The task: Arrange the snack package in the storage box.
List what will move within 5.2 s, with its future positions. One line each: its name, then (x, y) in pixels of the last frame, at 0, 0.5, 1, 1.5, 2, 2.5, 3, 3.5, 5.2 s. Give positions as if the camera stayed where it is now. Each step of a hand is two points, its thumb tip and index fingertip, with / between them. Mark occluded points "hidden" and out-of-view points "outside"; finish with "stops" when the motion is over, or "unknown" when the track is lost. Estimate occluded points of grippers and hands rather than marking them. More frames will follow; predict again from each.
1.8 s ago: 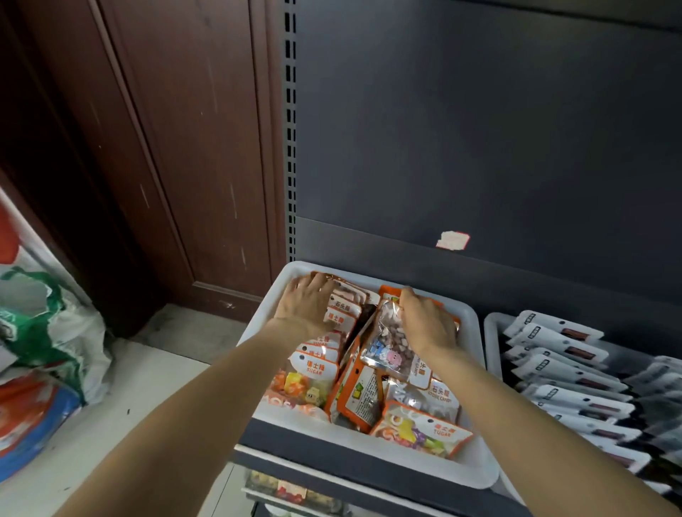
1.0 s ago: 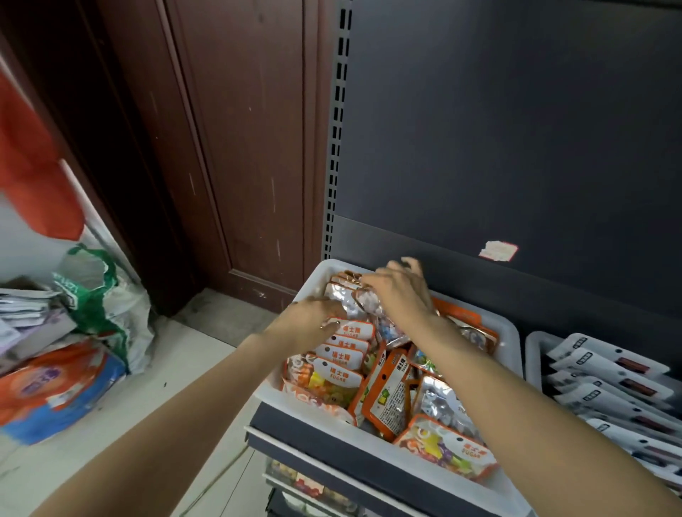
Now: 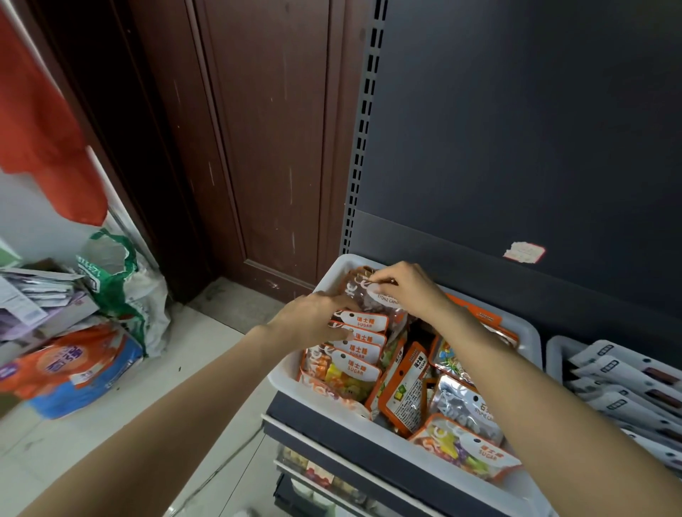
brown stone candy packet: (465, 407) (465, 407) (465, 407) (462, 401) (424, 385) (425, 359) (465, 345) (476, 359) (441, 327)
brown stone candy packet: hidden hidden hidden hidden hidden (382, 353) (425, 312) (466, 344) (434, 319)
left hand: (350, 333)/(360, 307) (358, 326)/(360, 298) (401, 390)/(417, 341) (439, 391)/(435, 368) (411, 340)/(407, 335) (384, 327)/(385, 319) (403, 289)/(417, 291) (468, 380)/(463, 363) (389, 326)/(385, 322)
right hand: (374, 286)/(367, 276) (393, 305)/(379, 296) (467, 396)/(462, 340) (461, 402)/(448, 352) (472, 385)/(462, 349) (452, 343)/(456, 346) (489, 340)/(490, 339) (487, 360)/(492, 355) (453, 293)/(452, 303)

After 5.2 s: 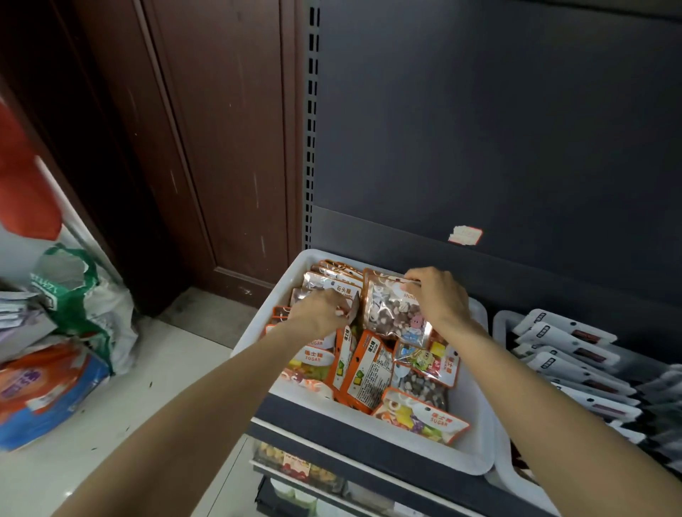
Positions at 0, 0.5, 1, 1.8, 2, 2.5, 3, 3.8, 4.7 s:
brown stone candy packet: (396, 309) (401, 298) (368, 304) (352, 304) (337, 306) (336, 308) (336, 308) (336, 308) hidden
brown stone candy packet: (390, 303) (395, 292) (361, 298) (347, 295) (336, 296) (319, 295) stops
colorful fruit candy packet: (428, 357) (428, 357) (428, 357) (428, 357) (428, 357) (428, 357) (438, 340) (448, 329) (473, 296)
right hand: (404, 276)/(405, 286) (413, 272)/(409, 268) (371, 286)/(367, 280) (363, 295)/(356, 289) (346, 296)/(340, 291) (411, 366)/(421, 318) (422, 358)/(446, 298) (475, 324)/(478, 303) (499, 285)/(502, 277)

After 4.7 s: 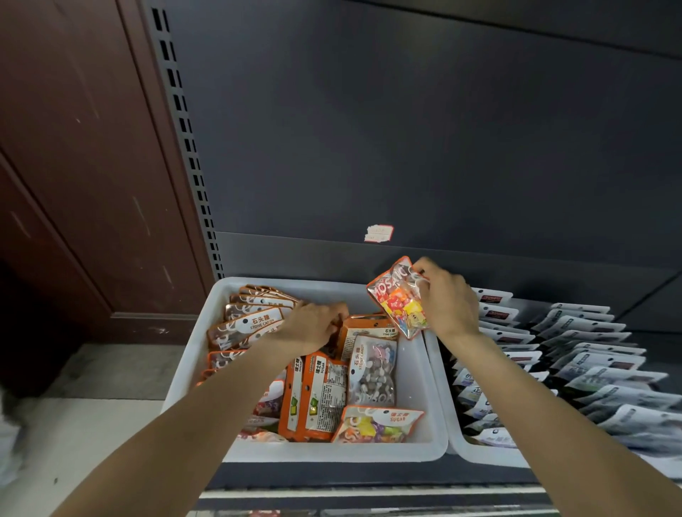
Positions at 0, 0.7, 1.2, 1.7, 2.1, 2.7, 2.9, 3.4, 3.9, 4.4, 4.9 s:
colorful fruit candy packet: (400, 296) (357, 312) (370, 312) (370, 312) (370, 312) (370, 312) hidden hidden hidden hidden hidden
colorful fruit candy packet: hidden (327, 327) (341, 319) (340, 325) (342, 321) (342, 298) (358, 312) (369, 313) (357, 311) stops
colorful fruit candy packet: hidden hidden hidden hidden hidden hidden hidden (365, 336) (369, 334) (364, 324) (390, 320)
left hand: (336, 320)/(344, 314) (325, 310)/(335, 308) (329, 306)/(352, 288) (326, 312)/(353, 308) (341, 317)/(351, 313) (328, 263)/(334, 260) (351, 284)/(355, 282) (356, 309)/(364, 302) (349, 332)/(359, 324) (344, 319)/(346, 286) (356, 329)/(352, 294)
right hand: (418, 276)/(419, 267) (374, 304)/(372, 295) (387, 333)/(383, 327) (378, 342)/(382, 312) (375, 344)/(378, 313) (383, 348)/(378, 340) (389, 348)/(383, 340) (392, 347)/(383, 339) (386, 344)/(393, 357) (383, 314)/(378, 317) (403, 313)/(397, 284)

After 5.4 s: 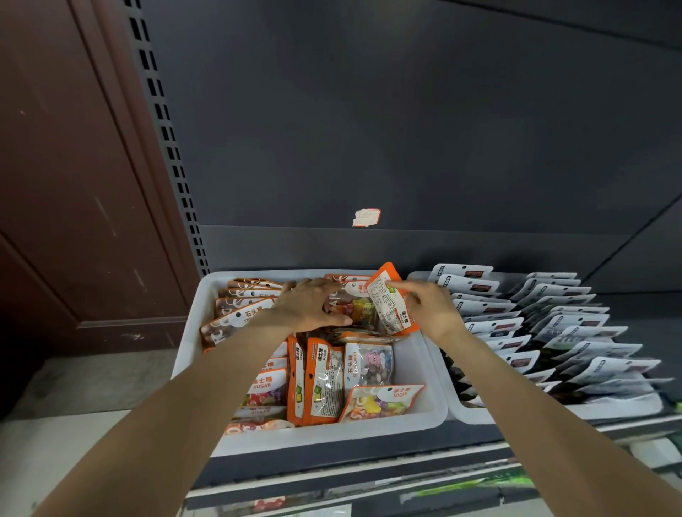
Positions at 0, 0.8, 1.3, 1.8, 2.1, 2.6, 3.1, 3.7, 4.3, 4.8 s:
colorful fruit candy packet: (391, 302) (364, 290) (353, 304) (356, 290) (356, 290) (356, 290) (356, 290) (356, 290) (356, 290) hidden
brown stone candy packet: hidden hidden hidden (349, 312) (343, 308) (304, 302) (260, 304) (247, 313) (270, 304) (270, 304)
colorful fruit candy packet: hidden hidden hidden hidden hidden hidden hidden hidden (359, 321) (360, 299)
brown stone candy packet: hidden hidden hidden hidden hidden hidden hidden hidden (355, 338) (353, 321)
left hand: (351, 316)/(344, 280) (346, 324)/(336, 286) (331, 335)/(333, 304) (330, 285)/(335, 287) (316, 290)/(317, 286) (245, 335)/(250, 321) (236, 342)/(252, 322) (250, 330)/(254, 296) (338, 332)/(343, 319) (327, 303)/(328, 299)
right hand: (408, 291)/(386, 282) (383, 267)/(384, 267) (369, 300)/(361, 294) (381, 313)/(379, 300) (362, 305)/(369, 314) (332, 281)/(327, 286) (284, 284)/(281, 288) (269, 298)/(257, 289) (378, 309)/(368, 307) (389, 289)/(380, 287)

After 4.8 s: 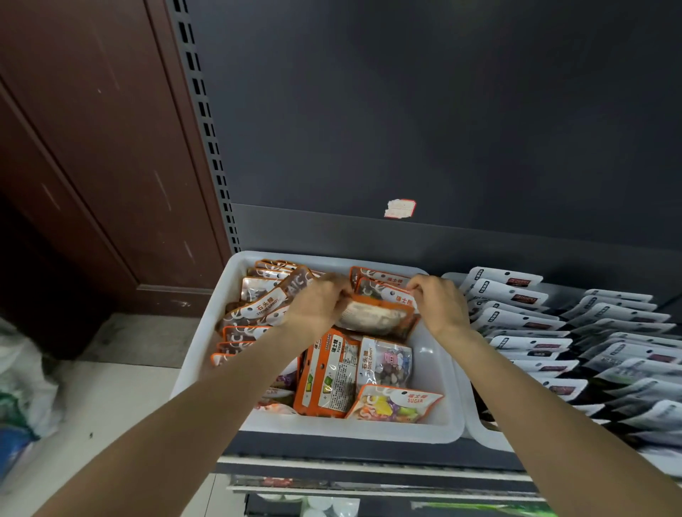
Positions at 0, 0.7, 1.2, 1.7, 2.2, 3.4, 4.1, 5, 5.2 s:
brown stone candy packet: (373, 317) (391, 302) (323, 282) (327, 251) (312, 250) (282, 289) (259, 287) stops
left hand: (348, 294)/(351, 290) (377, 302)/(366, 272) (314, 282)/(311, 282) (286, 304)/(284, 285) (273, 323)/(285, 300) (275, 306)/(274, 260) (371, 339)/(358, 310) (354, 323)/(352, 320) (350, 319)/(358, 317)
right hand: (417, 287)/(407, 284) (414, 288)/(415, 294) (345, 277)/(361, 242) (363, 253)/(363, 258) (352, 241)/(349, 247) (305, 292)/(293, 281) (387, 334)/(395, 284) (381, 345)/(393, 288) (383, 344)/(393, 288)

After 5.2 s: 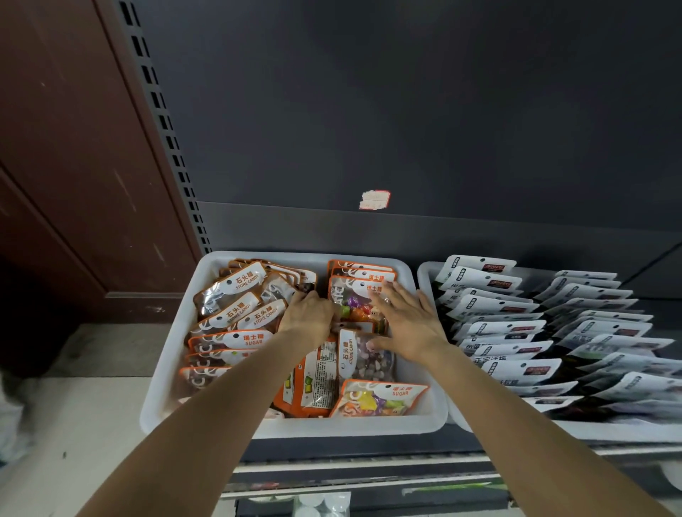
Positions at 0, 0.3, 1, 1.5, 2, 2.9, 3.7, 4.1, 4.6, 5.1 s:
colorful fruit candy packet: (352, 323) (361, 305) (365, 311) (351, 307) (351, 307) (351, 307) (351, 307) (351, 307) (351, 307) hidden
brown stone candy packet: (365, 357) (365, 357) (365, 357) (362, 348) (309, 288) (245, 283) (189, 300) (180, 314) stops
colorful fruit candy packet: (315, 377) (315, 377) (315, 377) (315, 377) (315, 377) (315, 377) (315, 377) (314, 377) (340, 379) (361, 316)
left hand: (330, 315)/(339, 312) (343, 278)/(346, 277) (341, 331)/(341, 314) (349, 313)/(359, 303) (266, 322)/(259, 283) (247, 277)/(249, 243) (234, 287)/(240, 254) (278, 334)/(271, 279) (300, 338)/(315, 330) (315, 302)/(323, 305)
right hand: (365, 338)/(372, 281) (378, 305)/(383, 293) (384, 325)/(379, 285) (379, 319)/(377, 279) (350, 265)/(347, 272) (292, 295)/(286, 277) (268, 266)/(256, 260) (305, 341)/(307, 313) (335, 340)/(349, 328) (378, 288)/(365, 283)

